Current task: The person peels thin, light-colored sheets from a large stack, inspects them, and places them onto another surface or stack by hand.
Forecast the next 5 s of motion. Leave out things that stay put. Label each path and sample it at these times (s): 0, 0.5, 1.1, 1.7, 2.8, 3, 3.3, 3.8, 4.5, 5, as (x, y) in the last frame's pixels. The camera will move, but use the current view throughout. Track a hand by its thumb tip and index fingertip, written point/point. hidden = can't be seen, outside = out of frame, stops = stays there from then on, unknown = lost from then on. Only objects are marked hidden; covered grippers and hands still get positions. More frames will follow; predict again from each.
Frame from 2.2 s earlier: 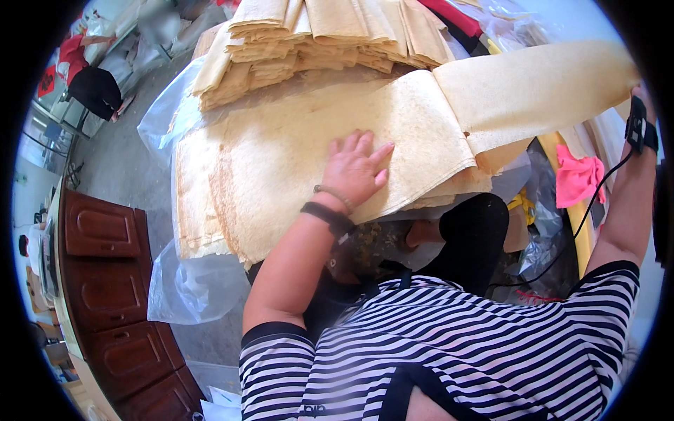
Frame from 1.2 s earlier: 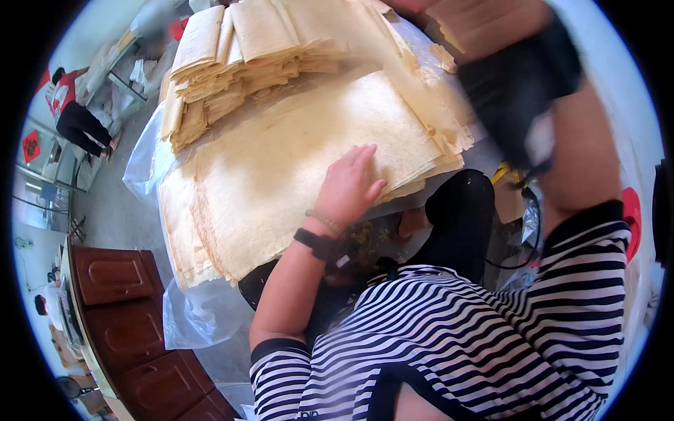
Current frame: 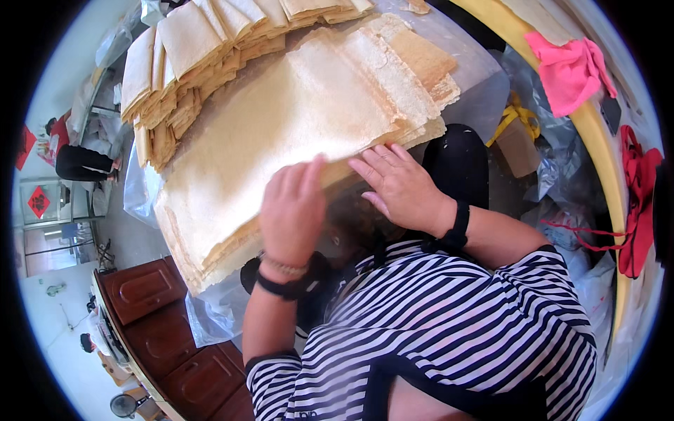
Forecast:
thin beige sheet: (290, 126) (290, 126) (307, 95) (298, 97) (269, 165) (277, 149) (281, 147) (283, 149) (263, 150) (237, 178)
thin beige sheet with small hole: hidden hidden hidden hidden hidden hidden hidden (371, 127) (269, 155) (269, 155)
left hand: (314, 190)/(318, 158) (346, 153)/(363, 124) (335, 100)/(337, 90) (294, 81)/(292, 79) (376, 175)/(365, 140) (372, 181)/(343, 134) (380, 181)/(346, 131) (273, 148)/(288, 142) (213, 179)/(220, 165) (175, 242)/(179, 225)
right hand: (368, 195)/(356, 163) (372, 189)/(361, 159) (375, 187)/(361, 161) (336, 140)/(332, 108) (376, 70)/(349, 88) (397, 80)/(377, 87) (405, 90)/(388, 92) (398, 73)/(384, 65) (314, 118)/(308, 89) (319, 126)/(313, 94)

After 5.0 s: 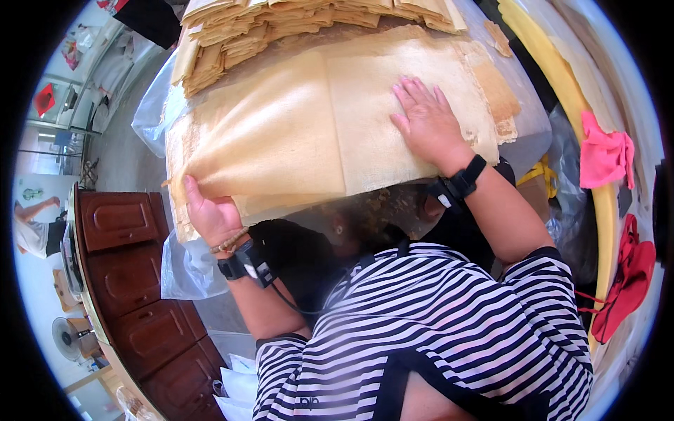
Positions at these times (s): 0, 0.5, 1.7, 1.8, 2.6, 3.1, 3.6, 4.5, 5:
thin beige sheet: (274, 132) (241, 152) (148, 195) (125, 178) (321, 113) (310, 109) (286, 107) (294, 103) (294, 103)
thin beige sheet with small hole: (379, 126) (379, 126) (379, 126) (379, 126) (362, 163) (351, 186) (207, 295) (255, 294) (256, 297)
left hand: (188, 175)/(197, 157) (146, 193)/(156, 176) (44, 258)/(45, 242) unknown
right hand: (391, 112)/(394, 81) (337, 125)/(340, 94) (293, 152)/(290, 120) (294, 148)/(288, 117) (447, 138)/(430, 129) (450, 102)/(433, 99) (410, 114)/(389, 123) (319, 205)/(301, 231) (356, 192)/(333, 175)

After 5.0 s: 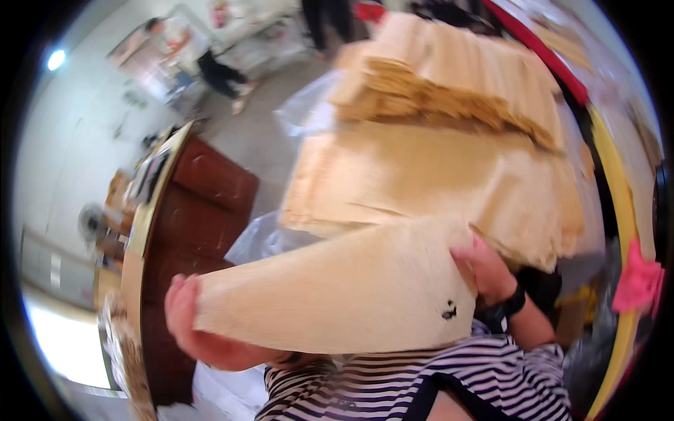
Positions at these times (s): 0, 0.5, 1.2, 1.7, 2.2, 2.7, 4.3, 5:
thin beige sheet with small hole: (348, 289) (441, 152) (445, 178) (433, 181) (434, 184) (416, 195) (406, 195) (386, 203)
left hand: (228, 337)/(171, 297) (273, 183)/(270, 166) (378, 204)/(380, 200) (351, 213)/(356, 195) (351, 209)/(353, 204) (313, 235)/(315, 223) (390, 253)/(395, 227) (342, 215)/(335, 200)
right hand: (446, 251)/(432, 234) (534, 136)/(531, 107) (535, 182)/(541, 164) (500, 222)/(500, 203) (450, 246)/(443, 224) (437, 242)/(436, 221) (460, 223)/(454, 202) (424, 199)/(437, 176)

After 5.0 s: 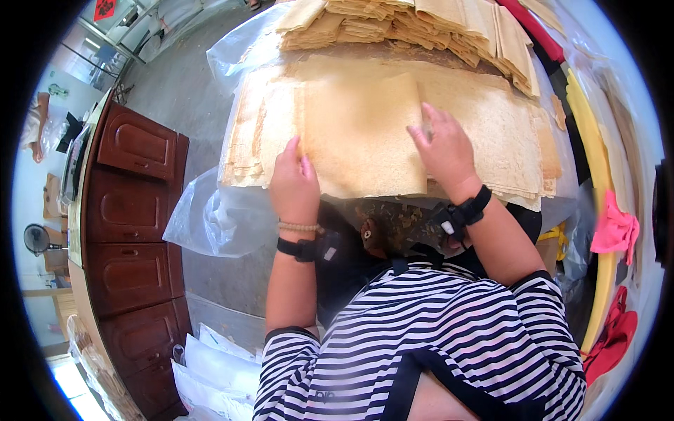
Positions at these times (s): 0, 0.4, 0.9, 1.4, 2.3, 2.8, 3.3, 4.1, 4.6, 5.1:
thin beige sheet with small hole: (360, 137) (365, 129) (391, 129) (430, 148) (434, 139) (440, 134) (435, 158) (432, 146) (434, 142) (462, 28)
left hand: (304, 156)/(295, 138) (254, 171)/(250, 173) (321, 190)/(326, 195) (329, 206)/(342, 186) (393, 157)/(386, 146) (411, 178)/(423, 152) (382, 164)/(379, 138) (408, 159)/(416, 133) (406, 166)/(415, 139) (408, 34)/(402, 36)
right hand: (408, 131)/(420, 107) (424, 121)/(439, 97) (382, 204)/(376, 168) (480, 191)/(471, 182) (483, 174)/(490, 145) (473, 185)/(472, 163) (493, 156)/(490, 154) (480, 132)/(488, 129) (449, 168)/(455, 131) (516, 143)/(516, 135)

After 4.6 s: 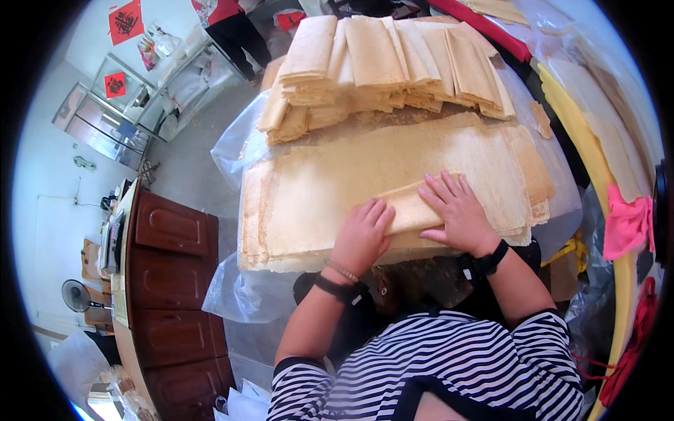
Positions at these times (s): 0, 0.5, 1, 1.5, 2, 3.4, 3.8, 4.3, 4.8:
thin beige sheet with small hole: (411, 205) (400, 90) (407, 62) (407, 62) (407, 62) hidden hidden hidden hidden
thin beige sheet with brown edge: hidden (403, 179) (403, 179) (403, 179) (403, 179) (403, 179) (369, 188) stops
left hand: (388, 234)/(390, 208) (347, 124)/(347, 123) (453, 194)/(455, 173) (461, 235)/(465, 215) (465, 222)/(466, 217) (348, 252)/(349, 245) (274, 256)/(278, 253) (279, 252)/(285, 248) (282, 251)/(288, 242)
right hand: (427, 227)/(427, 191) (493, 181)/(492, 172) (476, 226)/(472, 219) (530, 240)/(519, 232) (511, 240)/(499, 228) (446, 249)/(444, 243) (337, 258)/(326, 244) (313, 246)/(308, 234) (290, 241)/(292, 236)

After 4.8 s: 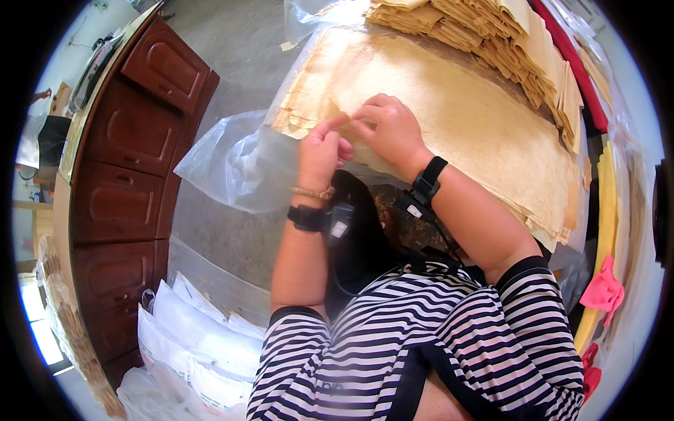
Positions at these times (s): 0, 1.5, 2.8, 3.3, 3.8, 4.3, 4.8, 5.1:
thin beige sheet with brown edge: (442, 121) (426, 117) (420, 123) (414, 127) (411, 131) (412, 108) (437, 106) (433, 106)
left hand: (335, 131)/(344, 124) (354, 80)/(359, 67) (364, 63)/(363, 54) (361, 57)/(361, 50) (354, 54)/(362, 57) (349, 57)/(354, 58) (338, 74)/(343, 75) (334, 72)/(338, 69)
right hand: (358, 123)/(362, 119) (412, 40)/(418, 22) (404, 30)/(402, 34) (395, 40)/(390, 32) (396, 49)/(391, 36) (411, 27)/(414, 31) (401, 119)/(396, 91) (412, 138)/(405, 111)

